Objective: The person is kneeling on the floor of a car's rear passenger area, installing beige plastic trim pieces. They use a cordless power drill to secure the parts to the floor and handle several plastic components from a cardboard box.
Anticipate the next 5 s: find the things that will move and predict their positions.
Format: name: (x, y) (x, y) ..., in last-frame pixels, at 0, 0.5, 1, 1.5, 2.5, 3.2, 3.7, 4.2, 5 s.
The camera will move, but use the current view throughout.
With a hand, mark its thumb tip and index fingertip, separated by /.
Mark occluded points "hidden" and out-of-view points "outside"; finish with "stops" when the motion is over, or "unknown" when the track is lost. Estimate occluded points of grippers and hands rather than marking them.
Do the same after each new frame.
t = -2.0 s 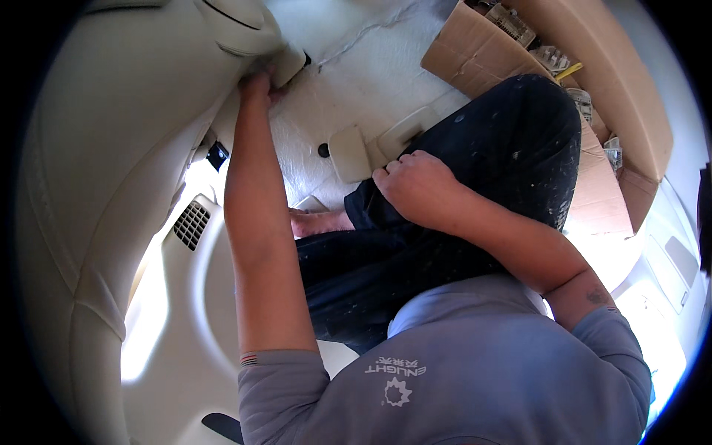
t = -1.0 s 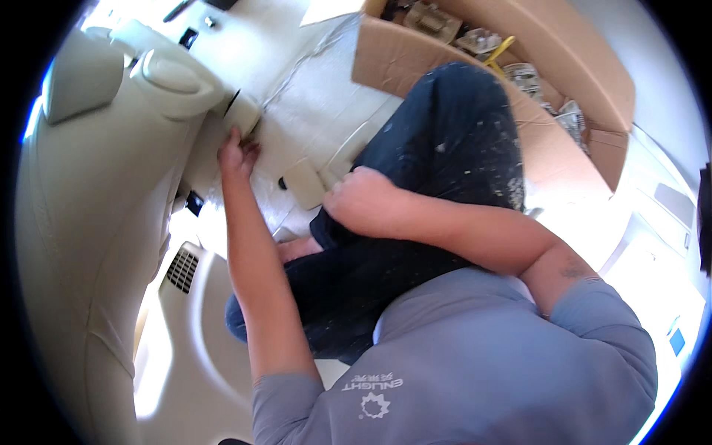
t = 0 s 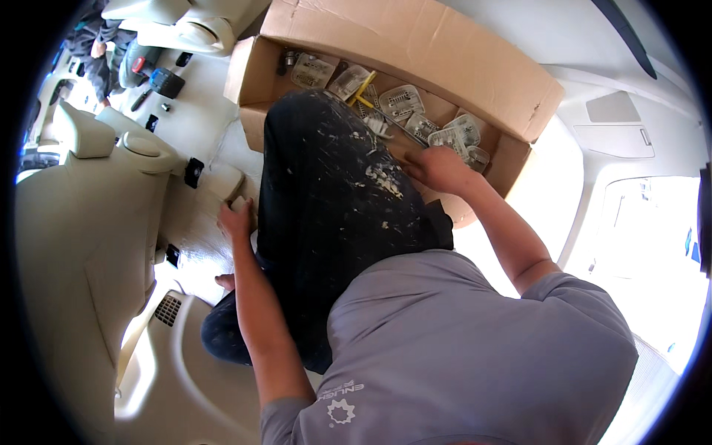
beige plastic trim cover: (239, 207) (239, 207) (239, 207) (239, 207) hidden (243, 225) (226, 218) (218, 219) (246, 199)
beige plastic trim cover: (447, 141) (399, 105) (421, 83) (334, 194) (214, 308) (187, 270) (182, 277) (190, 294) (202, 263)
left hand: (246, 200)/(227, 204) (232, 207)/(223, 208) (243, 206)/(231, 208) (309, 249)/(253, 190) (195, 302)/(217, 248) (164, 256)/(189, 226) (163, 257)/(184, 230) (171, 255)/(205, 229) (232, 227)/(204, 228)
right hand: (407, 167)/(414, 160) (405, 111)/(399, 91) (416, 95)/(423, 71) (383, 188)/(332, 147) (268, 252)/(265, 232) (241, 217)/(238, 193) (223, 206)/(216, 204) (217, 187)/(207, 202) (239, 186)/(239, 181)

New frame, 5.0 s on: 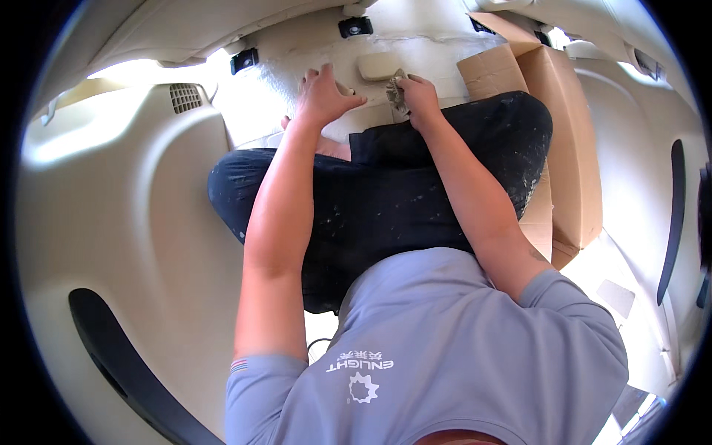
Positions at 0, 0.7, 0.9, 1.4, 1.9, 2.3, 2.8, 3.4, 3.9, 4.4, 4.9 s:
beige plastic trim cover: (378, 66) (369, 67) (355, 27) (363, 27) stops
beige plastic trim cover: (397, 96) (418, 95) stops
beige plastic trim cover: (336, 89) (320, 95) (320, 94) (318, 77) (253, 53) (257, 59) (235, 61) stops
beige plastic trim cover: hidden hidden hidden hidden hidden hidden (544, 206) (561, 202) (506, 198) (459, 230) (471, 191)
beige plastic trim cover: hidden hidden hidden hidden hidden hidden hidden hidden (580, 220) (536, 202) (555, 182)
left hand: (363, 98)/(328, 70) (356, 105)/(327, 86) (356, 106)/(330, 85) (353, 91)/(329, 73) (275, 66)/(249, 50) (271, 72)/(254, 72) (254, 71)/(237, 75) (324, 103)/(314, 95) (508, 183)/(507, 175) (465, 222)/(466, 207) (462, 169)/(471, 165)
right hand: (397, 81)/(394, 77) (357, 72)/(374, 65) (343, 43)/(360, 37) (362, 47)/(378, 39) (457, 168)/(462, 167) (519, 200)/(520, 200) (546, 214)/(552, 209) (566, 202)/(562, 194) (513, 215)/(531, 192) (528, 207)/(545, 195) (539, 185)/(563, 165)

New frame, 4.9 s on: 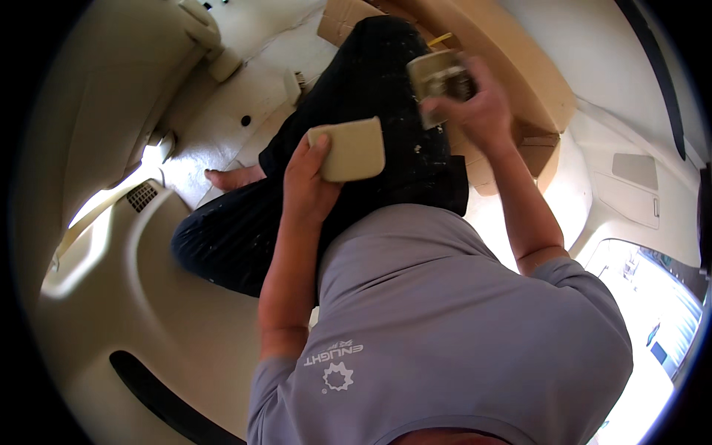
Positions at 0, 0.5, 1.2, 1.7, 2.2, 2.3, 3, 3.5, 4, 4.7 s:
beige plastic trim cover: (348, 150) (329, 163) (314, 179) (307, 163) (330, 71) (333, 18) (461, 50) (317, 65) (321, 67) (340, 52)
beige plastic trim cover: (439, 85) (362, 146) (357, 169) (348, 120) (440, 14) (465, 61) (552, 216) outside (369, 13) outside
long open cardboard box: (484, 78) (484, 78) (484, 78) (484, 78) (484, 78) (484, 78) (508, 137) (502, 115) stops
left hand: (321, 138)/(336, 126) (301, 154)/(317, 143) (298, 168)/(306, 161) (294, 159)/(296, 146) (316, 57)/(320, 52) (322, 3)/(324, 1) (465, 37)/(458, 31) (306, 58)/(305, 61) (310, 61)/(305, 63) (330, 46)/(330, 51)
right hand: (424, 99)/(454, 60) (379, 167)/(375, 145) (362, 179)/(381, 135) (374, 126)/(365, 102) (453, 10)/outside (476, 50)/(465, 40) (566, 218)/(567, 216) outside (371, 10)/outside outside

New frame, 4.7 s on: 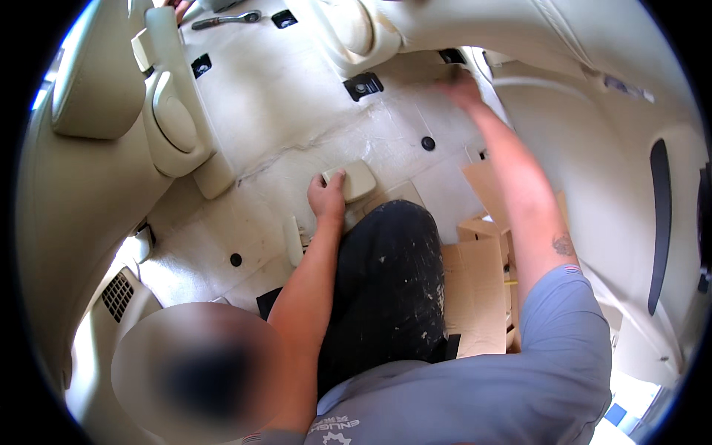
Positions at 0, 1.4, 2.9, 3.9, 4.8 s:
beige plastic trim cover: (350, 181) (355, 90) hidden hidden hidden
beige plastic trim cover: (447, 82) (462, 58) hidden hidden hidden
beige plastic trim cover: hidden hidden (494, 331) hidden (488, 361)
long open cardboard box: (503, 273) (503, 273) (501, 311) (516, 326) (516, 326)
yellow T-handle wrench: (469, 224) (469, 224) (469, 224) (484, 298) (536, 298)
left hand: (340, 172)/(338, 176) (329, 173)/(331, 169) (298, 227)/(300, 229) (297, 229)/(292, 233) (447, 369)/(460, 336)
right hand: (434, 83)/(453, 68) (357, 80)/(367, 70) (468, 328)/(467, 325) (489, 305)/(494, 301) (506, 332)/(481, 321)

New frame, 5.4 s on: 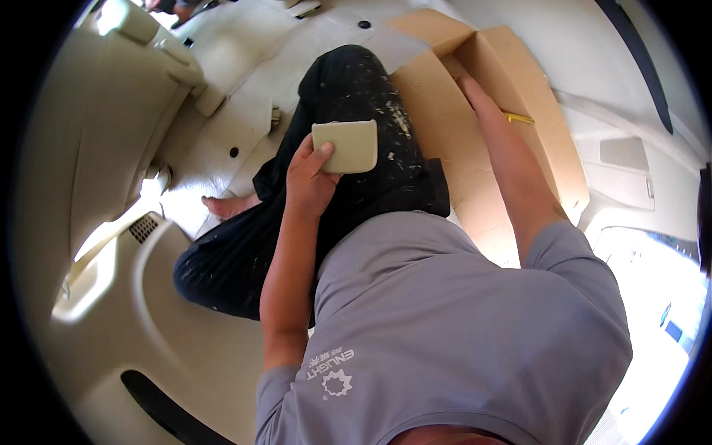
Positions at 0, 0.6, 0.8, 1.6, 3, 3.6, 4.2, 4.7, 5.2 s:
beige plastic trim cover: (345, 147) (342, 182) (342, 200) (323, 242) (319, 239) (318, 186) (272, 172) (292, 160) (414, 122)
beige plastic trim cover: hidden (466, 84) (392, 135) (361, 153) (355, 159) (340, 90) (314, 159) (331, 156) (417, 140)
left hand: (328, 143)/(335, 127) (304, 145)/(351, 142) (318, 142)/(357, 135) (293, 181)/(351, 172) (295, 188)/(347, 176) (283, 159)/(315, 153) (259, 170)/(274, 152) (300, 165)/(301, 146) (418, 152)/(400, 117)
right hand: (450, 79)/(450, 82) (481, 88)/(473, 92) (410, 133)/(413, 123) (391, 74)/(361, 82) (380, 88)/(352, 87) (373, 87)/(336, 80) (328, 168)/(327, 155) (354, 129)/(361, 122) (446, 143)/(447, 145)

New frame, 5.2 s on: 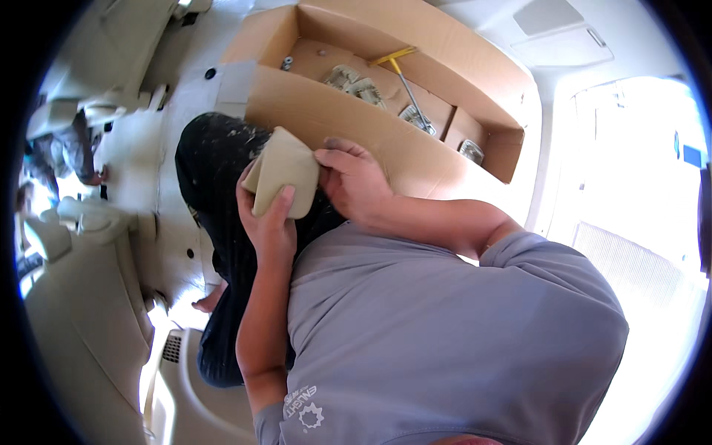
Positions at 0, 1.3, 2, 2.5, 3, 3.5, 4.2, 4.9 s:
beige plastic trim cover: (255, 178) (338, 170) (340, 167) (335, 168) (339, 168) (340, 168) (293, 225) (213, 241)
beige plastic trim cover: (287, 172) (343, 165) (344, 163) (339, 165) (340, 164) (338, 164) (294, 222) (260, 250)
beige plastic trim cover: (471, 151) (471, 151) (471, 151) (462, 165) (443, 143) (318, 86) (307, 94) (204, 218)
beige plastic trim cover: (340, 79) (340, 79) (340, 79) (340, 79) (340, 79) (338, 91) (306, 83) (281, 222)
left hand: (288, 190)/(260, 161) (341, 173)/(339, 144) (342, 172)/(341, 142) (337, 175)/(341, 138) (340, 173)/(340, 141) (344, 174)/(340, 144) (297, 223)/(274, 204) (221, 250)/(198, 226)
right hand: (319, 150)/(322, 150) (410, 122)/(411, 121) (425, 124)/(421, 111) (461, 151)/(456, 125) (444, 150)/(432, 126) (319, 82)/(331, 58) (339, 48)/(323, 44) (220, 154)/(221, 138)

